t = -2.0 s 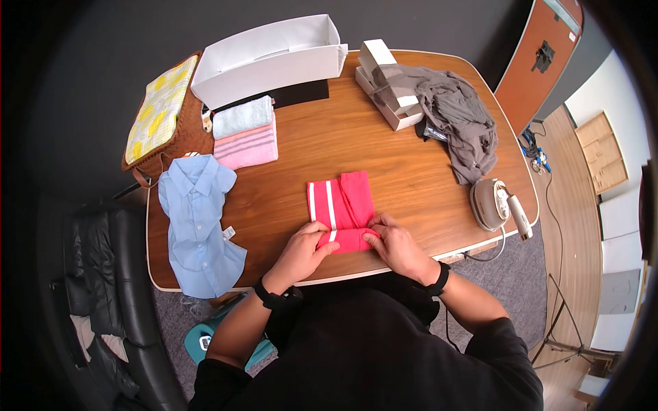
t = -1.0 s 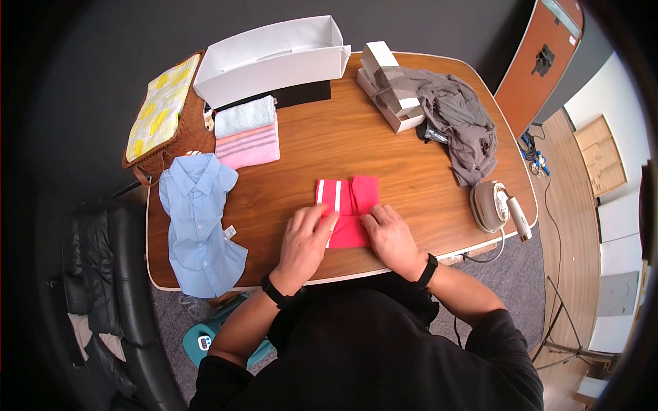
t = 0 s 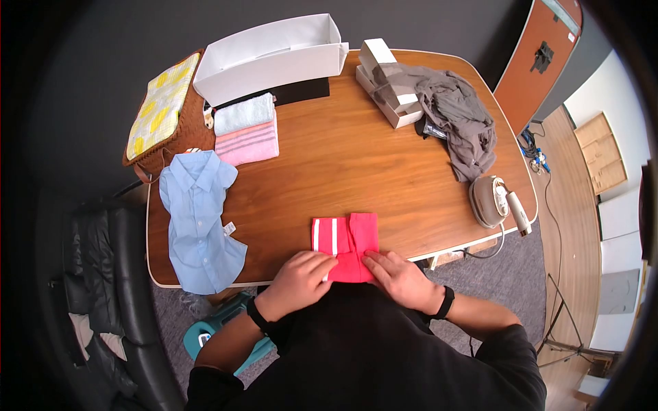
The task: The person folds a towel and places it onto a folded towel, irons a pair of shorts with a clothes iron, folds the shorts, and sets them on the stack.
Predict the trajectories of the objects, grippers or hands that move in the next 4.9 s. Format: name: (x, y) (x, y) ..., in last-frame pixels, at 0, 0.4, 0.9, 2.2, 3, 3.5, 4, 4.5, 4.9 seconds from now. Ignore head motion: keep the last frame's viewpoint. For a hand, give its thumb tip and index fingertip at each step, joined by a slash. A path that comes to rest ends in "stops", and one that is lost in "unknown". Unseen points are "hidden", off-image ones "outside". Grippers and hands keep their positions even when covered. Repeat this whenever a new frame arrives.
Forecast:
red shorts with white stripes: (345, 247) (346, 234) (349, 231) (338, 235) (338, 219) (341, 205) (338, 217) stops
left hand: (328, 278)/(335, 260) (326, 225)/(317, 228) (326, 221)/(315, 225) (315, 228)/(307, 228) (331, 264)/(327, 248) (330, 244)/(332, 231) (337, 259)/(331, 241) (336, 258)/(332, 248) (334, 255)/(333, 246)
right hand: (372, 284)/(367, 257) (367, 230)/(372, 228) (369, 223)/(381, 222) (350, 237)/(351, 216) (358, 257)/(355, 239) (361, 247)/(354, 234) (355, 257)/(354, 240) (355, 253)/(357, 244) (355, 253)/(355, 245)

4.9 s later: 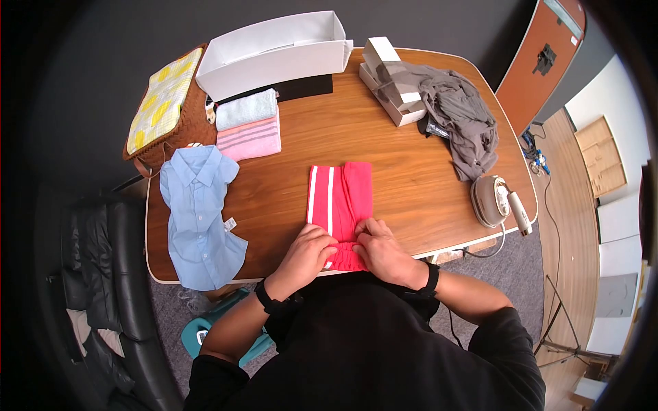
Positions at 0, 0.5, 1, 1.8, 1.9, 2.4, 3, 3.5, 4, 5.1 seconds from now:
red shorts with white stripes: (340, 216) (340, 216) (339, 218) (338, 218) (338, 218) (337, 208) (337, 207) (337, 211) (337, 207) (343, 231)
left hand: (336, 251)/(335, 243) (337, 263)/(332, 248) (333, 275)/(335, 256) (332, 272)/(334, 257) (332, 269)/(334, 255) (332, 246)/(324, 239) (329, 238)/(320, 226) (323, 249)/(324, 233) (323, 216)/(317, 210) (326, 226)/(320, 221)
right hand: (356, 250)/(357, 242) (355, 254)/(356, 243) (357, 279)/(359, 250) (363, 263)/(356, 249) (361, 267)/(356, 250) (356, 242)/(356, 235) (361, 241)/(363, 228) (364, 250)/(360, 231) (356, 216)/(362, 209) (360, 221)/(369, 211)

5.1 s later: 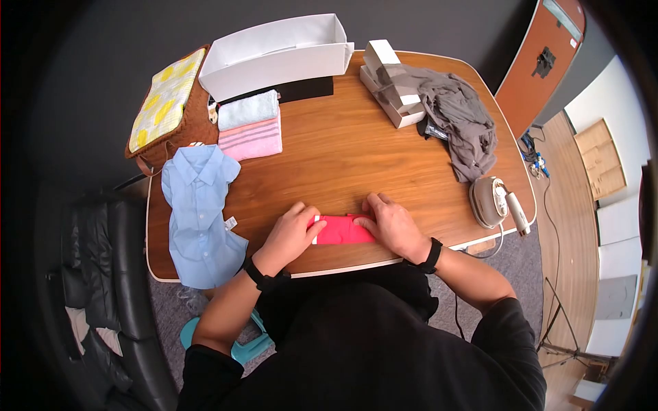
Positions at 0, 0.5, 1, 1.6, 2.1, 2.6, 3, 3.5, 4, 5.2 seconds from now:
left hand: (326, 225)/(320, 221) (316, 222)/(308, 222) (313, 218)/(306, 222) (338, 261)/(321, 215) (313, 248)/(290, 215) (306, 237)/(300, 244) (306, 237)/(297, 242) (307, 222)/(296, 231) (307, 225)/(294, 232) (320, 245)/(299, 215)
right hand: (359, 221)/(368, 211) (347, 234)/(350, 212) (343, 243)/(338, 211) (345, 247)/(339, 202) (373, 235)/(386, 207) (364, 233)/(373, 235) (365, 227)/(378, 232) (361, 213)/(370, 215) (361, 216)/(370, 213) (350, 236)/(361, 220)

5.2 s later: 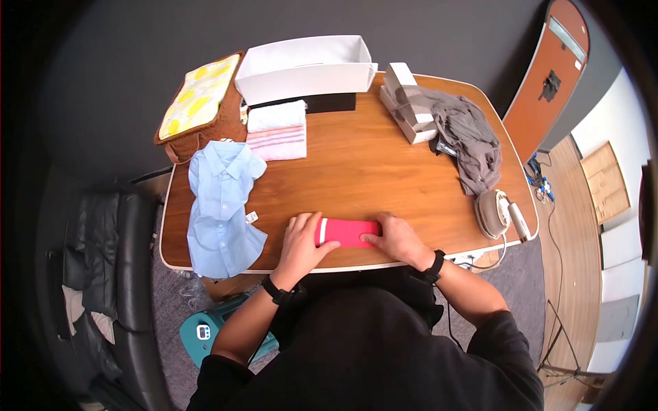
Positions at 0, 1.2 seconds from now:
red shorts with white stripes: (347, 233) (338, 214)
left hand: (336, 244)/(318, 214) (331, 223)/(324, 211)
right hand: (365, 237)/(375, 224) (353, 214)/(350, 200)

